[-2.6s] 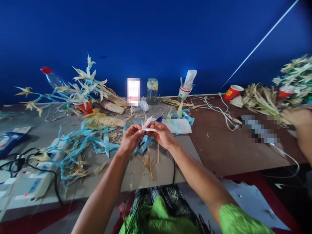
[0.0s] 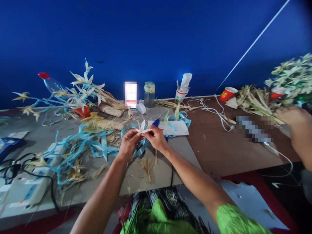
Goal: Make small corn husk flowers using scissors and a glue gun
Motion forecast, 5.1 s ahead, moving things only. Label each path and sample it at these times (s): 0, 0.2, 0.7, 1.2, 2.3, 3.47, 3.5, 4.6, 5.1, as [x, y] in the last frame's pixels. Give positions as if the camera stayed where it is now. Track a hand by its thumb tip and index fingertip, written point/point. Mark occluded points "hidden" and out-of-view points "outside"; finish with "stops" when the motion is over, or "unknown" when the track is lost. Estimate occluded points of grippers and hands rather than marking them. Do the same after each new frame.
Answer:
small corn husk flower: [142, 128] [142, 128] [147, 130] [146, 129] [144, 131] [128, 123] [128, 123] [131, 123] [130, 122]
black-handled scissors: [142, 143] [142, 143] [142, 143] [142, 143] [142, 143] [142, 143] [142, 143] [142, 143] [140, 150]
left hand: [142, 134]/[140, 133] [141, 133]/[139, 132] [143, 134]/[142, 134] [142, 135]/[144, 132] [143, 134]/[144, 132] [125, 128]/[125, 126] [125, 128]/[125, 126] [128, 128]/[129, 126] [127, 128]/[129, 126]
right hand: [143, 133]/[145, 135] [149, 128]/[147, 129] [150, 128]/[148, 127] [151, 126]/[151, 129] [148, 133]/[146, 121] [152, 127]/[148, 126] [150, 129]/[146, 127] [138, 148]/[139, 149] [145, 148]/[145, 146]

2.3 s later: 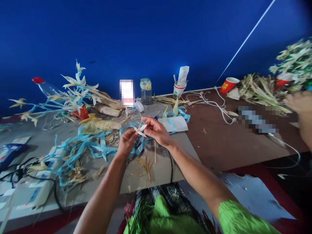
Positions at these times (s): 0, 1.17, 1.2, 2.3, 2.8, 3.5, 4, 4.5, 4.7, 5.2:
small corn husk flower: [141, 129] [125, 123] [125, 123] [128, 123] [127, 122] [125, 121] [120, 120] [118, 120] [120, 120] [123, 123]
black-handled scissors: hidden [140, 142] [140, 142] [140, 142] [136, 150] [137, 146] [137, 141] [147, 134] [146, 117] [136, 126]
looped light blue ribbon: [140, 146] [140, 146] [140, 146] [140, 146] [140, 146] [146, 154] [144, 150] [150, 146] [148, 150] [148, 150]
left hand: [140, 133]/[141, 131] [122, 128]/[123, 126] [122, 128]/[123, 126] [124, 128]/[126, 126] [124, 128]/[126, 125] [123, 128]/[125, 126] [118, 127]/[120, 125] stops
right hand: [144, 131]/[141, 120] [149, 125]/[145, 124] [146, 127]/[143, 125] [137, 147]/[137, 148] [143, 147]/[144, 145] [141, 143]/[139, 138] [145, 142]/[140, 136] [157, 133]/[148, 124] [155, 124]/[148, 116] [139, 131]/[137, 123]

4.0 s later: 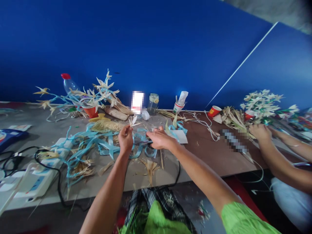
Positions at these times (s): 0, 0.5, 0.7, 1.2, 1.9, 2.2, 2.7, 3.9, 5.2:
small corn husk flower: [133, 122] [132, 122] [134, 122] [136, 125] [136, 126] [135, 127] [136, 129] [139, 134] [139, 135]
black-handled scissors: [150, 140] [165, 133] [166, 120] [153, 127] [160, 135] [161, 136] [165, 139] stops
looped light blue ribbon: [151, 151] [160, 146] [160, 149] stops
left hand: [131, 128]/[132, 127] [129, 127]/[131, 126] [130, 128]/[131, 127] [130, 128]/[132, 126] [130, 128]/[132, 126] [129, 127]/[132, 126] [133, 128]/[136, 128] [138, 130]/[141, 131] [137, 130]/[141, 131]
right hand: [152, 144]/[148, 139] [169, 135]/[160, 128] [169, 127]/[160, 122] [152, 133]/[148, 127] [157, 139]/[151, 135] [159, 141]/[153, 137] [165, 143]/[158, 142] stops

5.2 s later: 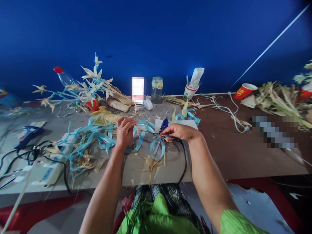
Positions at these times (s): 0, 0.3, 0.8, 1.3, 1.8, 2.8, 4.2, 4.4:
small corn husk flower: [137, 129] [138, 129] [129, 115] [125, 114] [123, 114] [124, 114] [126, 115] [127, 114]
black-handled scissors: [165, 136] [165, 137] [156, 126] [146, 132] [143, 135] stops
left hand: [134, 124]/[139, 124] [134, 124]/[138, 124] [127, 121]/[127, 120] [125, 120]/[125, 121] [127, 120]/[125, 120] [125, 119]/[126, 122] [128, 119]/[130, 121] [130, 120]/[132, 122]
right hand: [165, 140]/[159, 139] [165, 141]/[159, 139] [154, 132]/[154, 126] [144, 136]/[147, 134] [143, 142]/[145, 133] [151, 125]/[150, 121] [160, 117]/[159, 111] [167, 113]/[165, 109]

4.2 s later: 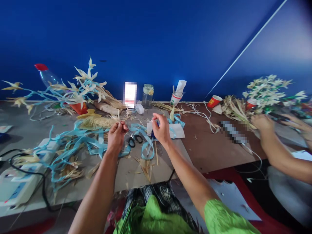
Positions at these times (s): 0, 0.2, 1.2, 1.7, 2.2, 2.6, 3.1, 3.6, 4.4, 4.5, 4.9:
small corn husk flower: [121, 118] [122, 117] [114, 118] [114, 117] [113, 116] [105, 115] [113, 115] [110, 116] [139, 128] stops
left hand: [123, 122]/[124, 124] [126, 123]/[126, 125] [118, 122]/[119, 124] [119, 122]/[119, 124] [117, 122]/[117, 123] [109, 121]/[108, 124] [117, 123]/[115, 124] [114, 123]/[114, 125] [133, 133]/[136, 132] stops
right hand: [154, 120]/[153, 115] [160, 117]/[158, 113] [148, 121]/[146, 123] [149, 115]/[147, 117] [138, 124]/[136, 121] [158, 112]/[158, 114] unknown

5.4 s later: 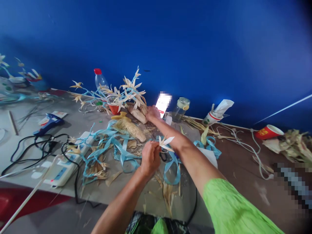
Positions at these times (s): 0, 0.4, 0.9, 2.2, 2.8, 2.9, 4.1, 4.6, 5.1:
small corn husk flower: [165, 143] [162, 139] [156, 135] [146, 135] hidden hidden [143, 134] [147, 134] [155, 142]
bundle of dried corn husks: [142, 107] [143, 89] [148, 92] [152, 122] [149, 119] [150, 120] [143, 111] [145, 112] [145, 112]
wide pale corn husk leaf: hidden hidden hidden [150, 132] [147, 132] [148, 132] [153, 124] [157, 125] [172, 133]
left hand: [157, 147]/[160, 149] [156, 145]/[158, 147] [153, 143]/[155, 144] [148, 137]/[146, 138] [146, 133]/[140, 132] [148, 134]/[144, 134] [149, 137]/[148, 140] [152, 137]/[153, 141] [167, 146]/[163, 144]
right hand: [147, 113]/[148, 110] [152, 100]/[151, 103] [160, 102]/[162, 98] [160, 122]/[162, 125] [160, 126]/[160, 128] [161, 125]/[160, 128] [165, 115]/[164, 117] [157, 127]/[154, 131] [173, 139]/[173, 144]

